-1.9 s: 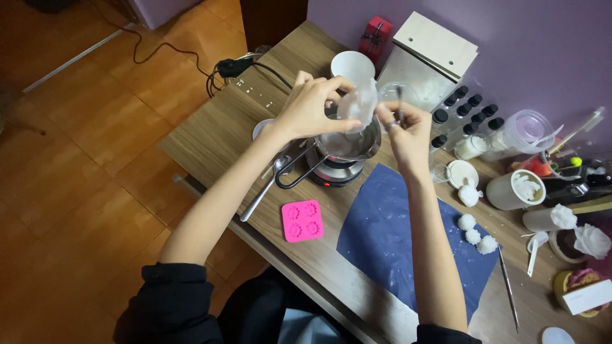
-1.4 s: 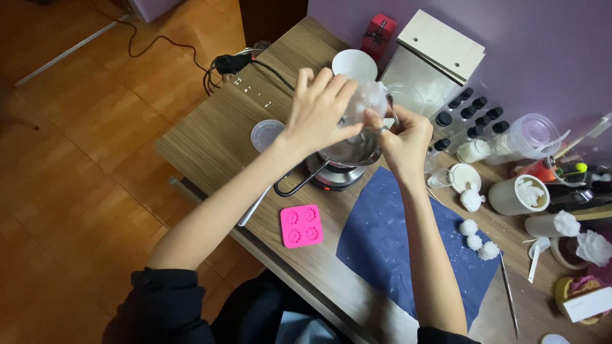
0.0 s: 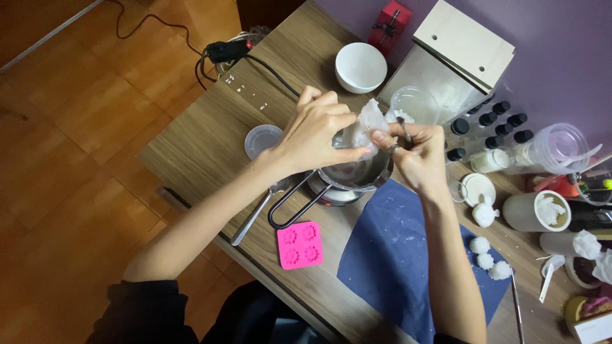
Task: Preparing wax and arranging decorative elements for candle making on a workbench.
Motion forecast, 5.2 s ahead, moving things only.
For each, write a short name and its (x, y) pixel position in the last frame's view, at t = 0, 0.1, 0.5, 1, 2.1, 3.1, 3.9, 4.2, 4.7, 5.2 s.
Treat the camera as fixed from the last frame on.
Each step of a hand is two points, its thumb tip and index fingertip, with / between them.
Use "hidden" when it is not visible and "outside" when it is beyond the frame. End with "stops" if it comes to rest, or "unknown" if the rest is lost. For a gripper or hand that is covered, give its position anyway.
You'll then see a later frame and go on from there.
white wax chunk: (370, 128) (366, 126) (368, 127) (368, 149) (352, 149) (353, 148) (363, 147) (348, 152) (356, 152) (355, 157)
thin metal spatula tool: (405, 134) (402, 134) (486, 134) (428, 147) (429, 165) (397, 161) (434, 186) (430, 173) (395, 172) (396, 170)
left hand: (364, 151)/(354, 125) (362, 150)/(352, 123) (361, 153)/(351, 133) (354, 160)/(367, 141) (335, 164)/(343, 142) (340, 139)/(356, 146) (354, 143)/(373, 141) (350, 127)/(368, 123) (330, 152)/(340, 167) (332, 158)/(336, 167)
right hand: (367, 130)/(371, 132) (373, 135)/(383, 142) (485, 124)/(450, 116) (419, 134)/(399, 153) (433, 150)/(412, 178) (402, 150)/(385, 173) (444, 169)/(425, 198) (428, 167)/(405, 185) (399, 160)/(382, 184) (401, 158)/(384, 180)

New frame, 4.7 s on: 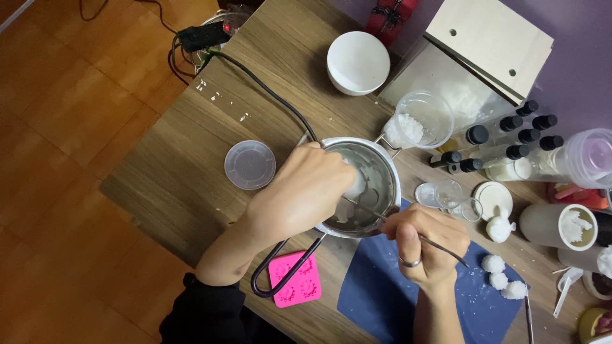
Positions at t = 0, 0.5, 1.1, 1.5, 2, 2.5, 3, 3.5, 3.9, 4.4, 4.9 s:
white wax chunk: (354, 185) (353, 184) (354, 183) (355, 182) (356, 181) (346, 195) stops
thin metal spatula tool: (404, 229) (405, 227) (403, 226) (403, 220) (401, 216) (402, 213) (437, 218) (472, 231) outside outside (507, 338)
left hand: (322, 185)/(334, 204) (325, 185)/(330, 198) (333, 183)/(339, 183) (334, 185)/(339, 185) (336, 180)/(342, 185) (336, 147)/(320, 157) (340, 168)/(371, 166) (374, 209)/(359, 206) (170, 294)/(192, 294) (399, 314)/(403, 318) (463, 279)/(468, 280)
right hand: (409, 221)/(386, 237) (412, 218)/(388, 232) (398, 213)/(385, 239) (397, 204)/(380, 229) (396, 201)/(378, 222) (403, 199)/(384, 222) (446, 213)/(412, 221) (475, 225)/(457, 229) outside outside (521, 321)/(528, 307)

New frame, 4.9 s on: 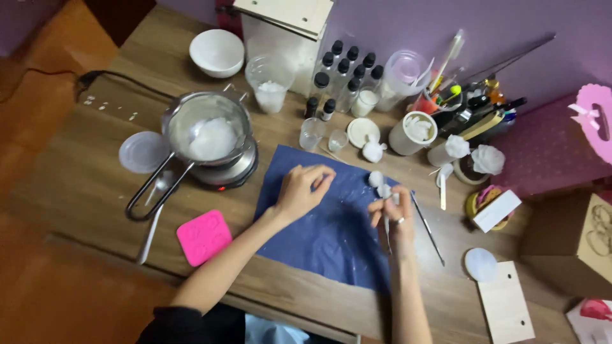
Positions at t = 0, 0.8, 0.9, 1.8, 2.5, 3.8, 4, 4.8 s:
thin metal spatula tool: (386, 220) (347, 220) (348, 220) (344, 218) (345, 219) (354, 228) (354, 190) (238, 90)
left hand: (330, 179)/(333, 178) (332, 185)/(338, 188) (330, 184)/(336, 187) (327, 178)/(333, 182) (332, 184)/(339, 187) (330, 199)/(340, 176) (277, 233)/(273, 247) (206, 186)/(191, 194)
right hand: (389, 201)/(393, 191) (343, 220)/(342, 225) (342, 220)/(343, 225) (337, 221)/(345, 224) (337, 220)/(346, 226) (355, 219)/(353, 221) (354, 206)/(346, 204) (220, 90)/(231, 105)

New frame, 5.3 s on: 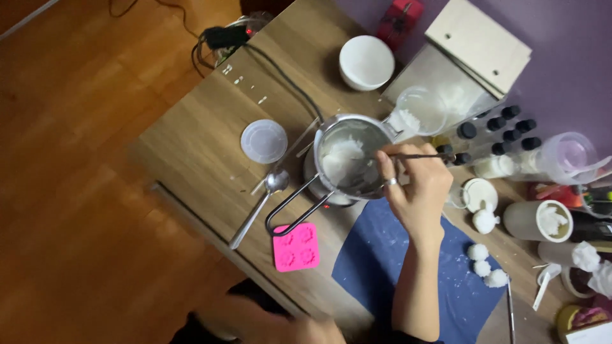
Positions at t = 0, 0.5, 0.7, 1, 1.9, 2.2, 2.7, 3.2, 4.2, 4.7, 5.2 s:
white wax chunk: (342, 159) (343, 157) (341, 158) (341, 159) (343, 162) (343, 163) (339, 165) (341, 169) (358, 155) (346, 172) (343, 173)
thin metal spatula tool: (404, 157) (391, 157) (394, 156) (398, 156) (404, 151) (404, 152) (410, 154) (400, 171) (490, 206) (412, 167) (391, 162)
steel melting pot with black handle: (356, 157) (356, 157) (356, 157) (356, 157) (357, 158) (356, 159) (351, 161) (354, 167) (378, 153) (356, 166) (353, 167)
left hand: (319, 232)/(308, 237) (308, 286)/(299, 279) (292, 343)/(289, 325) outside (318, 221)/(302, 178) (319, 219)/(307, 180) (314, 223)/(305, 185) (316, 228)/(307, 190) (330, 213)/(305, 186) (315, 218)/(302, 187) (315, 217)/(298, 176)
right hand: (377, 149)/(379, 157) (368, 154)/(369, 159) (369, 153)/(369, 156) (376, 154)/(374, 158) (380, 143)/(382, 148) (380, 144)/(382, 150) (382, 146)/(387, 152) (377, 168)/(378, 172) (477, 197)/(464, 187) (390, 164)/(395, 169) (375, 161)/(373, 163)

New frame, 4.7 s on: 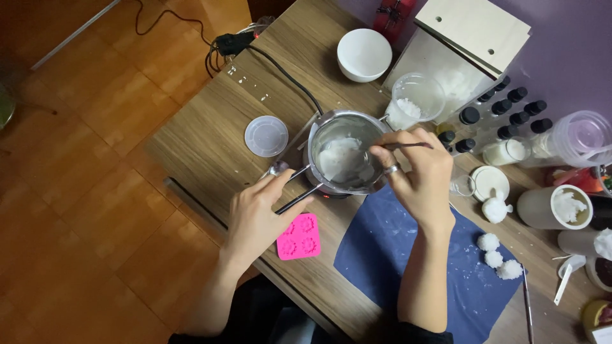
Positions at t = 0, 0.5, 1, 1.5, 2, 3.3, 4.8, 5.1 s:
thin metal spatula tool: (394, 145) (377, 143) (388, 142) (380, 154) (394, 157) (509, 198) (521, 204) (519, 200)
left hand: (308, 201)/(295, 172) (306, 199)/(290, 161) (305, 198)/(293, 167) (307, 199)/(296, 169) (303, 205)/(290, 169) (206, 168)/(218, 184) (227, 138)/(230, 142) (220, 148)/(229, 144)
right hand: (372, 143)/(379, 148) (360, 143)/(360, 146) (372, 138)/(379, 147) (360, 155)/(369, 167) (372, 154)/(375, 157) (521, 149)/(518, 180) (522, 165)/(527, 182) (518, 173)/(527, 176)

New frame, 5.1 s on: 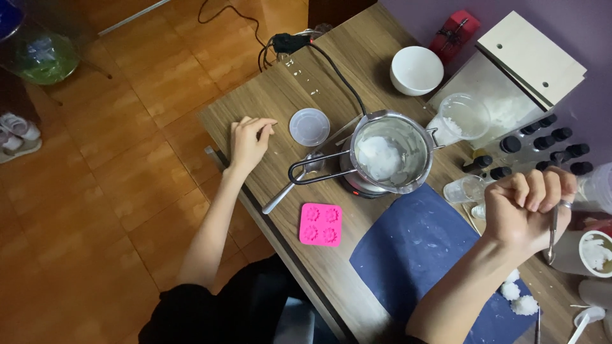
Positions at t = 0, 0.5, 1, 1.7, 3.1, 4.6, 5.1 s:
thin metal spatula tool: (555, 222) (554, 220) (554, 221) (466, 147) (426, 144) (417, 144) (506, 167)
left hand: (268, 126)/(277, 124) (271, 152)/(272, 150) (275, 145)/(272, 150) (280, 149)/(272, 153) (342, 179)/(329, 134) (346, 179)/(340, 152) (326, 170)/(317, 124)
right hand: (558, 195)/(567, 200) (560, 199)/(568, 200) (563, 198)/(566, 203) (465, 135)/(451, 144) (408, 137)/(405, 145) (398, 140)/(403, 146) (516, 159)/(499, 155)

